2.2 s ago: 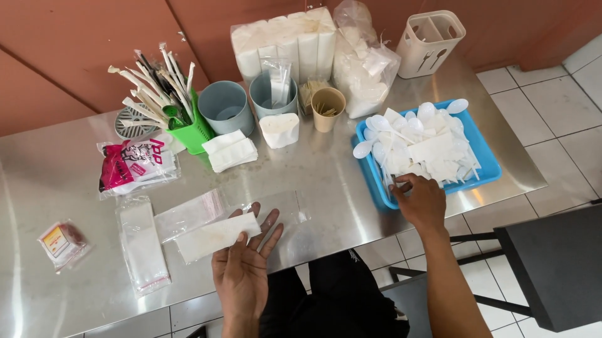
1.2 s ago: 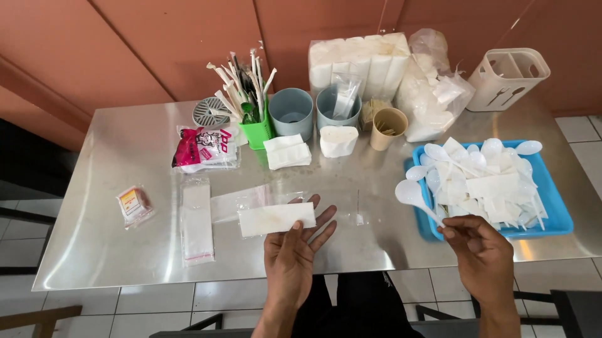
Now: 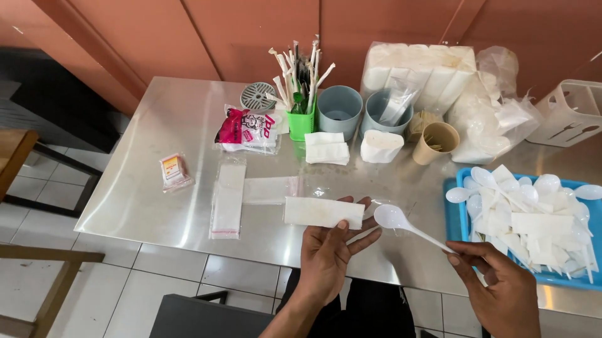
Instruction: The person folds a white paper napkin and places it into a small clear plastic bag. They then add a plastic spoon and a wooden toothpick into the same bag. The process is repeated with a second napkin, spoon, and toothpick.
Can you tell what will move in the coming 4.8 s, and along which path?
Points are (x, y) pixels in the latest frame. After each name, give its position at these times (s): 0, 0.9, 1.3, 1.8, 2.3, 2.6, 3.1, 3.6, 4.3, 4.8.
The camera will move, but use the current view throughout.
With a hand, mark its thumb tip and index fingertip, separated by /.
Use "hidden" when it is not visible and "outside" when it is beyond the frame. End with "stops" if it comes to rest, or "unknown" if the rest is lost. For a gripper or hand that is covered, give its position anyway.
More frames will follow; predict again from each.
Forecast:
small clear plastic bag: (346, 210) (369, 218) (372, 217) (370, 216) (359, 216) (358, 219) (358, 219) (358, 219) (353, 225) (364, 227)
folded white paper napkin: (324, 213) (338, 216) (342, 217) (342, 218) (330, 218) (329, 220) (328, 221) (329, 221) (329, 222) (341, 225)
white plastic spoon: (409, 227) (385, 228) (372, 228) (367, 227) (360, 225) (355, 228) (352, 227) (350, 228) (342, 232) (349, 233)
left hand: (344, 222)/(353, 202) (359, 228)/(371, 208) (363, 229)/(374, 209) (363, 231)/(375, 210) (353, 224)/(362, 210) (354, 221)/(364, 229) (353, 222)/(367, 218) (355, 222)/(372, 224) (352, 224)/(352, 203) (342, 222)/(340, 195)
right hand: (451, 259)/(448, 245) (441, 248)/(433, 240) (427, 251)/(418, 242) (423, 246)/(407, 235) (411, 246)/(414, 239) (406, 250)/(410, 244) (403, 253)/(407, 245) (395, 257)/(398, 249) (394, 257)/(398, 255) (400, 255)/(403, 251)

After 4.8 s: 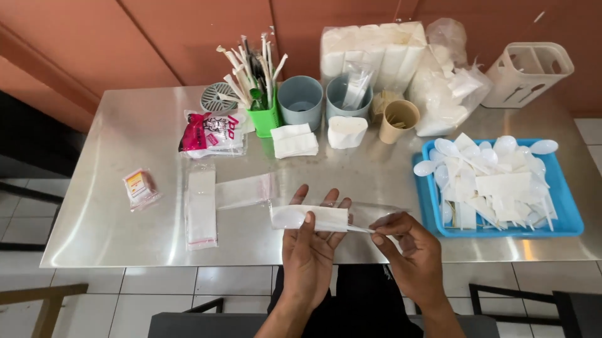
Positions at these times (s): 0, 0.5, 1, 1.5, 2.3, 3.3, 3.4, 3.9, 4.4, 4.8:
small clear plastic bag: (334, 216) (331, 205) (325, 205) (324, 205) (321, 200) (328, 205) (330, 206) (333, 206) (338, 210) (338, 215)
folded white paper napkin: (310, 218) (308, 209) (303, 209) (301, 209) (297, 206) (303, 210) (305, 211) (306, 210) (314, 213) (312, 218)
white plastic spoon: (322, 223) (320, 215) (314, 214) (314, 213) (310, 210) (316, 216) (318, 217) (319, 216) (325, 218) (323, 223)
wooden toothpick: hidden hidden hidden hidden (464, 205) (387, 219) (383, 219) (393, 216) (375, 222) (372, 225)
left hand: (309, 215)/(307, 187) (311, 212)/(318, 192) (306, 212)/(310, 190) (305, 212)/(309, 191) (300, 207)/(302, 184) (317, 214)/(307, 185) (319, 216)/(310, 186) (320, 216)/(311, 187) (339, 225)/(323, 193) (351, 229)/(328, 195)
right hand: (373, 237)/(376, 233) (410, 222)/(413, 218) (456, 214)/(455, 208) (455, 211)/(446, 201) (476, 211)/(479, 210) (408, 225)/(410, 225) (405, 226)/(407, 226) (415, 223)/(418, 219) (397, 227)/(398, 224) (391, 229)/(391, 225)

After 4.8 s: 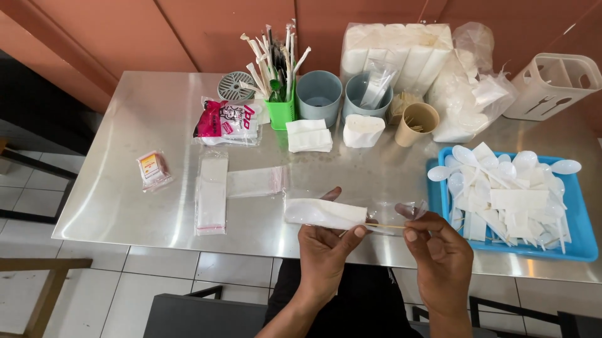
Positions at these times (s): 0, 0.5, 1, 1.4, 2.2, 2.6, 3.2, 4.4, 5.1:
small clear plastic bag: (352, 212) (349, 212) (347, 210) (352, 210) (353, 212) (351, 208) (374, 211) (375, 249) (376, 224)
folded white paper napkin: (325, 213) (323, 211) (322, 210) (328, 212) (329, 213) (324, 212) (354, 217) (369, 270) (364, 240)
white plastic spoon: (337, 219) (335, 218) (333, 217) (340, 219) (341, 221) (339, 218) (368, 218) (381, 257) (373, 237)
wooden toothpick: (386, 225) (381, 230) (369, 227) (355, 223) (347, 219) (342, 217) (375, 215) (367, 265) hidden
left hand: (366, 227)/(343, 191) (362, 224)/(341, 190) (359, 224)/(339, 191) (367, 228)/(350, 193) (368, 228)/(352, 199) (367, 224)/(323, 259) (334, 221)/(334, 206) (368, 213)/(376, 186) (353, 214)/(384, 208)
right hand: (405, 231)/(406, 227) (402, 238)/(395, 229) (393, 249)/(394, 240) (390, 250)/(387, 238) (396, 246)/(400, 228) (397, 234)/(398, 229) (430, 207)/(434, 211) (401, 214)/(402, 199) (432, 210)/(398, 192)

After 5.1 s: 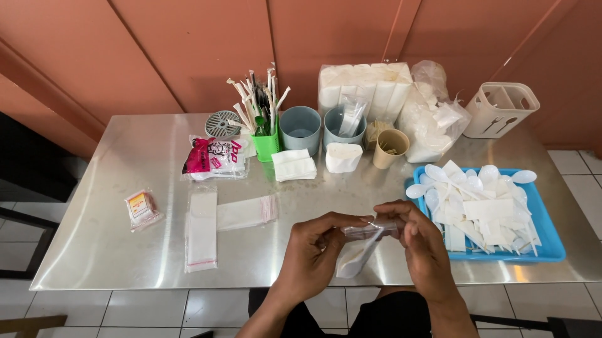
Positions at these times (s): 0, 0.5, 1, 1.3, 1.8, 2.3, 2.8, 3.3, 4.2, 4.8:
small clear plastic bag: (362, 240) (359, 238) (358, 243) (357, 249) (357, 251) (355, 250) (356, 251) (361, 256) (361, 263) (360, 223)
folded white paper napkin: (353, 257) (354, 247) (355, 254) (352, 258) (353, 258) (351, 260) (348, 262) hidden hidden (356, 230)
white plastic spoon: (360, 253) (357, 247) (359, 252) (355, 256) (358, 258) (357, 258) (356, 259) hidden hidden (361, 231)
left hand: (340, 233)/(366, 224) (350, 225)/(360, 208) (368, 232)/(366, 224) (365, 233)/(364, 230) (352, 231)/(360, 232) (354, 237)/(359, 238) (351, 233)/(358, 237) (363, 250)/(361, 244) (357, 253)/(361, 255) (301, 227)/(307, 221)
right hand: (410, 223)/(379, 211) (375, 228)/(374, 228) (371, 236)/(373, 236) (371, 238)/(373, 239) (375, 241)/(375, 241) (363, 243)/(365, 241) (368, 244)/(376, 242) (374, 255)/(376, 251) (371, 265)/(374, 259) (386, 219)/(386, 217)

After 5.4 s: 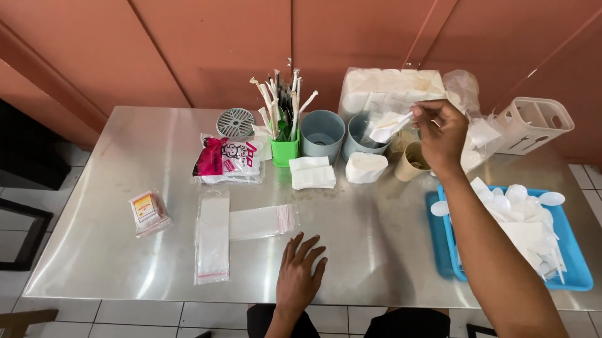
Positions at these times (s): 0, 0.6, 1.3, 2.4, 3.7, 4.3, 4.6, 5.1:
small clear plastic bag: (389, 126) (377, 130) stops
folded white paper napkin: (384, 129) (373, 136) stops
white plastic spoon: (390, 130) (377, 135) (377, 133) (383, 134) hidden hidden hidden hidden
right hand: (415, 106)/(415, 107) (386, 125)/(392, 123) (384, 123)/(396, 114) (421, 148)/(430, 138) (501, 263)/(500, 259) (499, 248)/(500, 235) (498, 246)/(500, 232) (520, 238)/(518, 233)

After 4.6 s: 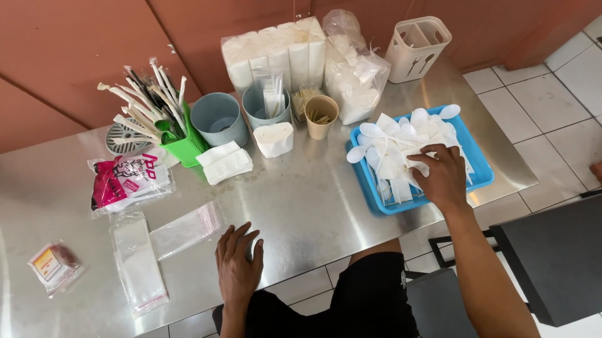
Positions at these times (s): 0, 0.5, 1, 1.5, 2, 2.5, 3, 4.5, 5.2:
white paper napkin: (425, 153) (420, 159) (421, 162) (419, 161) (419, 160) (422, 166) (372, 226) (310, 231) (309, 211)
left hand: (259, 242)/(257, 234) (259, 242)/(258, 234) (259, 242)/(257, 233) (258, 243)/(257, 234) (258, 242)/(257, 234) (258, 243)/(256, 234) (327, 256)/(316, 223) (318, 253)/(297, 276) (310, 280)/(307, 279)
right hand: (412, 169)/(410, 157) (424, 157)/(421, 152) (420, 154)/(435, 149) (416, 159)/(430, 148) (422, 160)/(435, 146) (447, 150)/(455, 142) (358, 208)/(364, 188) (302, 221)/(319, 186) (305, 203)/(313, 177)

